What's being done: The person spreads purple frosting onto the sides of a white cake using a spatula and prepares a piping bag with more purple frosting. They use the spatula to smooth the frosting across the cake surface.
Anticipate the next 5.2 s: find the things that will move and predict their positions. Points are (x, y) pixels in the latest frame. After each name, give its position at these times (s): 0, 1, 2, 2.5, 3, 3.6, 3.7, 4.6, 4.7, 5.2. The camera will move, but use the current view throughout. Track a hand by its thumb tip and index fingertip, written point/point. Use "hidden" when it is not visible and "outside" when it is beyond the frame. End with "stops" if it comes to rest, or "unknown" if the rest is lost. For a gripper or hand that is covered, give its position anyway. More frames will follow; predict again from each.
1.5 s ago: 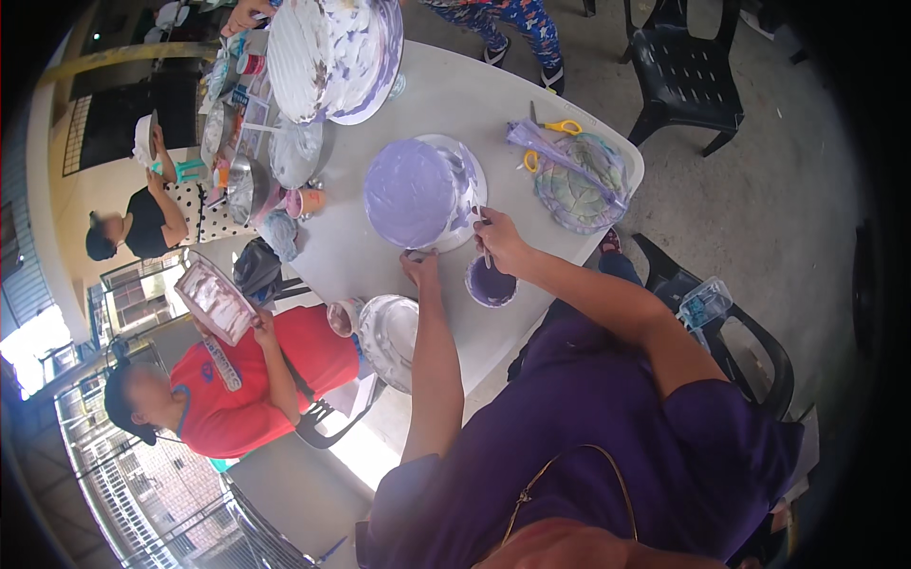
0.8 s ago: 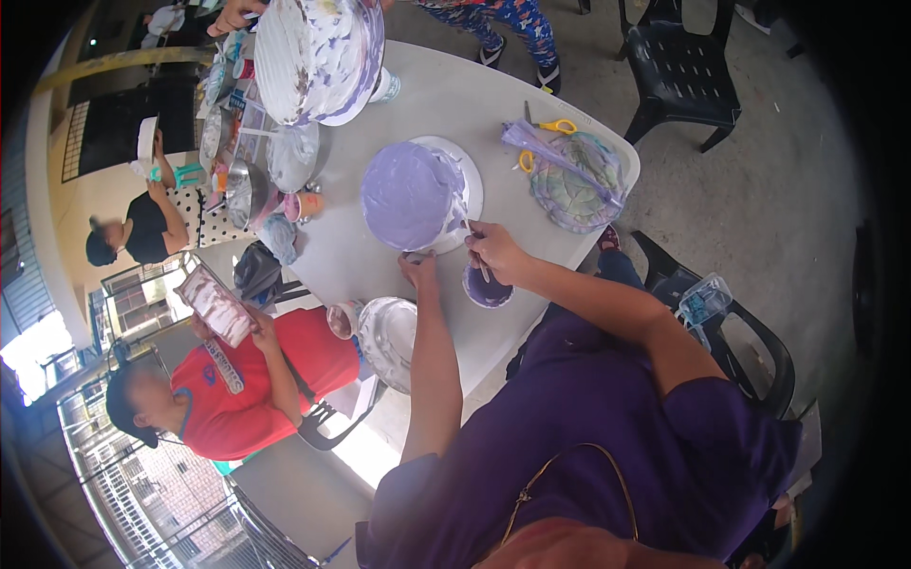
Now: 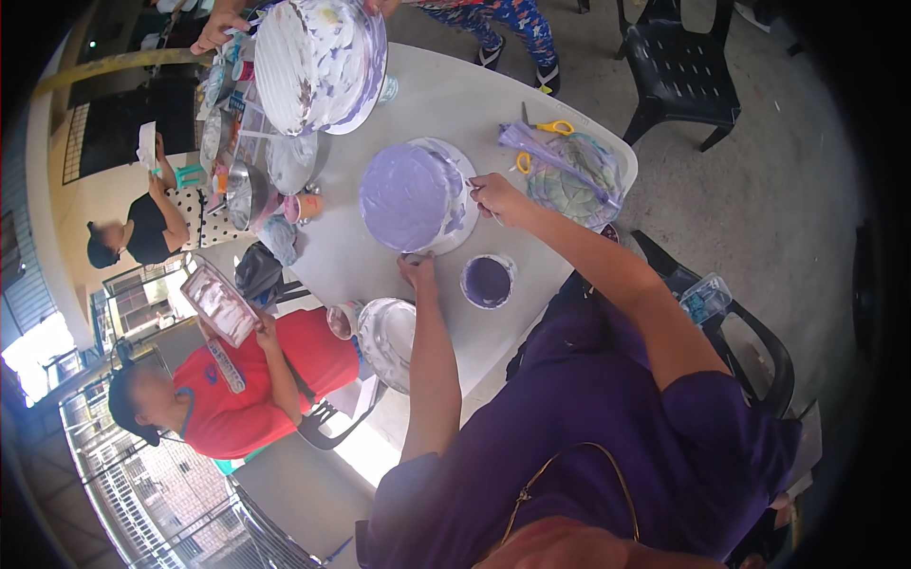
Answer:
purple-frosted round cake on white board: (413, 196) (419, 191) (427, 190) (427, 203) (435, 221) (422, 231) stops
white frosting spatula: (464, 182) (457, 229) (445, 129) (419, 134) (436, 151) (508, 251) (503, 264) (531, 244) (536, 243) (537, 250)
left hand: (432, 253)/(406, 252) (435, 248)/(411, 247) (404, 255)/(396, 244) (416, 252)/(412, 244) (440, 280)/(422, 268) (474, 299)/(467, 290) (478, 299)/(471, 290) (503, 291)/(487, 275) stops
right hand: (472, 196)/(469, 196) (480, 271)/(466, 260) (471, 137)/(470, 135) (454, 139)/(450, 135) (468, 148)/(466, 146) (548, 226)/(532, 219) (538, 239)/(525, 237) (572, 234)/(560, 226) (578, 235)/(565, 227) (579, 237)/(567, 231)

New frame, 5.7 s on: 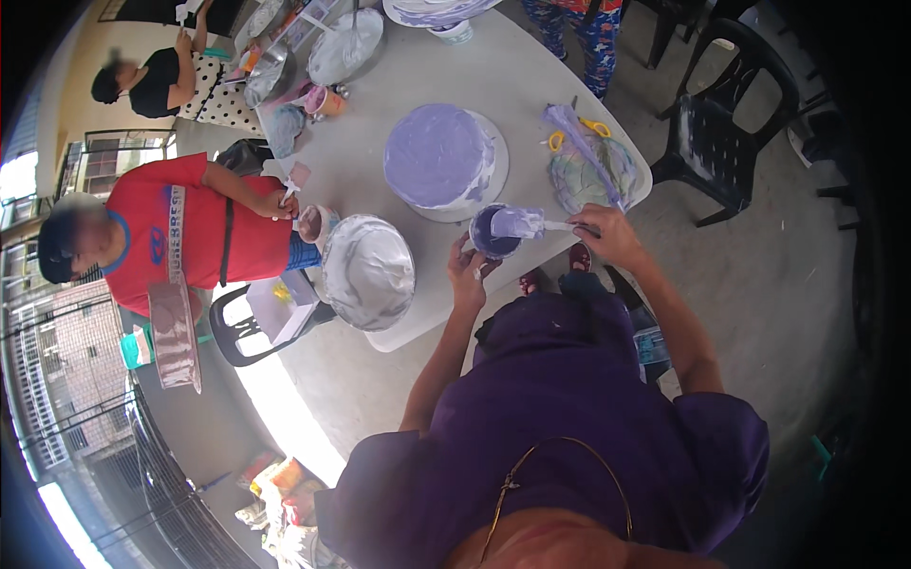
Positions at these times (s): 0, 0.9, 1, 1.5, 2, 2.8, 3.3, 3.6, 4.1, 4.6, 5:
white frosting spatula: (544, 225) (541, 223) (536, 226) (551, 222) (523, 201) (493, 205) (486, 214) (500, 210) (492, 182) (507, 181) (498, 167)
small cup of purple frosting: (495, 232) (492, 236) (490, 236) (477, 236) (463, 250) (455, 280) (450, 284) (450, 281) (443, 276) (439, 274) (454, 278)
left hand: (483, 253)/(472, 234) (479, 255)/(468, 237) (479, 255)/(468, 237) (466, 258)/(452, 241) (455, 271)/(440, 255) (437, 302)/(432, 282) (437, 310)/(429, 290) (437, 306)/(429, 287) (435, 299)/(428, 285) (435, 295)/(426, 281) (426, 271)/(420, 259)
right hand: (581, 233)/(576, 222) (576, 237)/(574, 227) (574, 240)/(571, 230) (586, 236)/(583, 227) (538, 238)/(538, 231) (485, 241)/(491, 229) (479, 256)/(487, 239) (498, 253)/(502, 238) (493, 209)/(493, 199) (512, 214)/(509, 202) (508, 197)/(506, 186)

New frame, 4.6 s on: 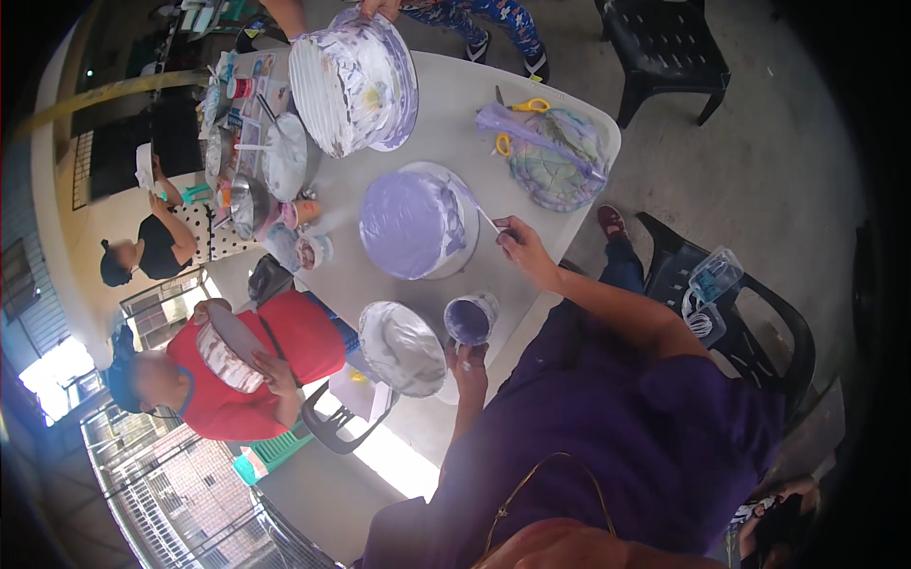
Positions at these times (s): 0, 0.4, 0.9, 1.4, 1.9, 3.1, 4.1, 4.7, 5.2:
white frosting spatula: (480, 211) (467, 200) (462, 206) (460, 200) (451, 193) (459, 218) (470, 189) (468, 212) (460, 220)
left hand: (470, 344)/(460, 333) (452, 327)/(445, 316) (437, 296)/(432, 287) (447, 300)/(432, 282) (447, 300)/(432, 282) (447, 294)/(441, 276) (446, 294)/(440, 277) (438, 290)/(440, 275) (449, 291)/(444, 269)
right hand: (499, 240)/(493, 229) (491, 223)/(485, 213) (489, 226)/(482, 216) (483, 222)/(476, 213) (472, 207)/(463, 200) (477, 233)/(470, 222) (483, 208)/(473, 198) (478, 233)/(471, 221) (473, 244)/(467, 230)

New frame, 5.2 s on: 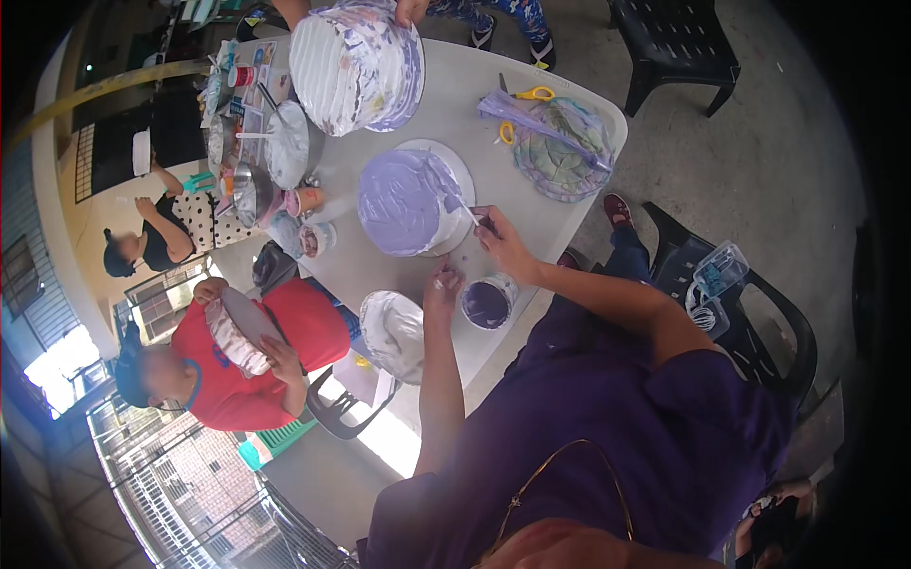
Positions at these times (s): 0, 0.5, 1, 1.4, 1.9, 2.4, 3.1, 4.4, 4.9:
purple-frosted round cake on white board: (408, 201) (408, 201) (409, 200) (409, 198) (412, 208) (405, 214) (405, 214) (403, 221) (404, 223)
white frosting spatula: (464, 206) (465, 198) (457, 157) (441, 143) (444, 139) (466, 196) (449, 187) (439, 208) (430, 200)
left hand: (453, 277)/(448, 255) (429, 269)/(420, 259) (422, 263)/(416, 254) (421, 262)/(415, 246) (432, 263)/(426, 254) stops
right hand: (477, 231)/(471, 216) (473, 207)/(467, 194) (478, 182)/(469, 173) (466, 160)/(462, 155) (469, 158)/(464, 151) (486, 224)/(476, 199) (468, 212)/(456, 187) (472, 232)/(451, 208) (468, 220)/(445, 197)

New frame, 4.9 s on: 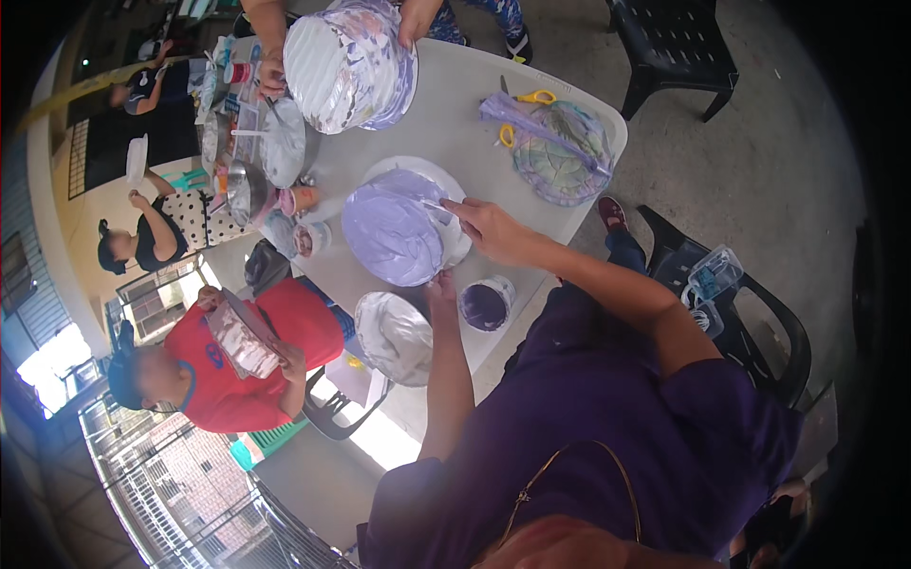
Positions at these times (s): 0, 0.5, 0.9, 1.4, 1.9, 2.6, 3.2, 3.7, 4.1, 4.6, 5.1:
white frosting spatula: (430, 202) (442, 186) (444, 195) (434, 206) (445, 200) (444, 201) (447, 191) (457, 210) (487, 292) (494, 290) (510, 268)
small cup of purple frosting: (485, 306) (485, 306) (485, 306) (485, 306) (485, 306) (485, 306) (485, 306) (485, 306) (485, 306) (493, 295) (499, 281)
left hand: (429, 264)/(426, 254) (431, 260)/(425, 249) (433, 266)/(424, 249) (432, 267)/(422, 251) (437, 259)/(438, 246) (433, 258)/(434, 244) (435, 253)/(437, 238) (434, 259)/(438, 246) (457, 309)/(449, 293) (479, 306)/(475, 292) (487, 294)/(480, 278)
right hand: (468, 222)/(446, 199) (477, 216)/(454, 193) (472, 217)/(456, 196) (460, 235)/(442, 209) (467, 227)/(452, 200) (457, 223)/(447, 201) (460, 215)/(448, 190) (512, 214)/(498, 208) (511, 270)/(505, 270) (513, 284)/(512, 281) (536, 252)/(530, 252)

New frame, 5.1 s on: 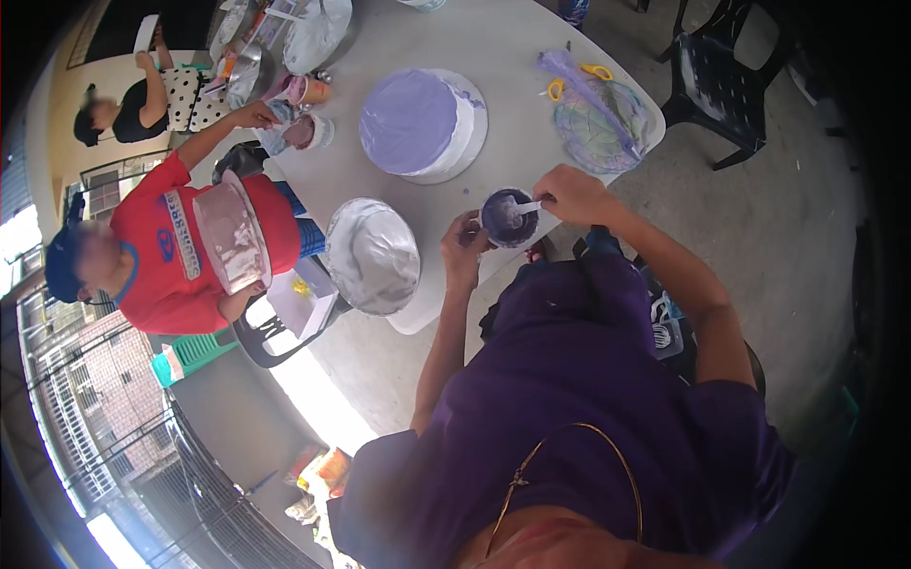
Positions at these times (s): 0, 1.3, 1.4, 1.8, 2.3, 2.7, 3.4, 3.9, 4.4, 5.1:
white frosting spatula: (522, 209) (531, 194) (537, 191) (535, 196) (517, 177) (487, 114) (528, 124) (499, 115) (491, 114) (488, 121)
small cup of purple frosting: (508, 218) (487, 215) stops
left hand: (486, 231)/(483, 214) (447, 227)/(445, 210) (445, 209)/(445, 192) (435, 192)/(433, 186) (427, 190)/(417, 181) (416, 187)/(413, 184) (413, 179)/(412, 174) (414, 185)/(405, 172) stops
right hand: (553, 201)/(546, 199) (573, 192)/(565, 184) (580, 192)/(571, 185) (574, 199)/(566, 193) (559, 184)/(550, 178) (521, 130)/(514, 122) (554, 143)/(551, 134) (536, 143)/(525, 126) (528, 146)/(514, 127) (506, 155)/(502, 137)

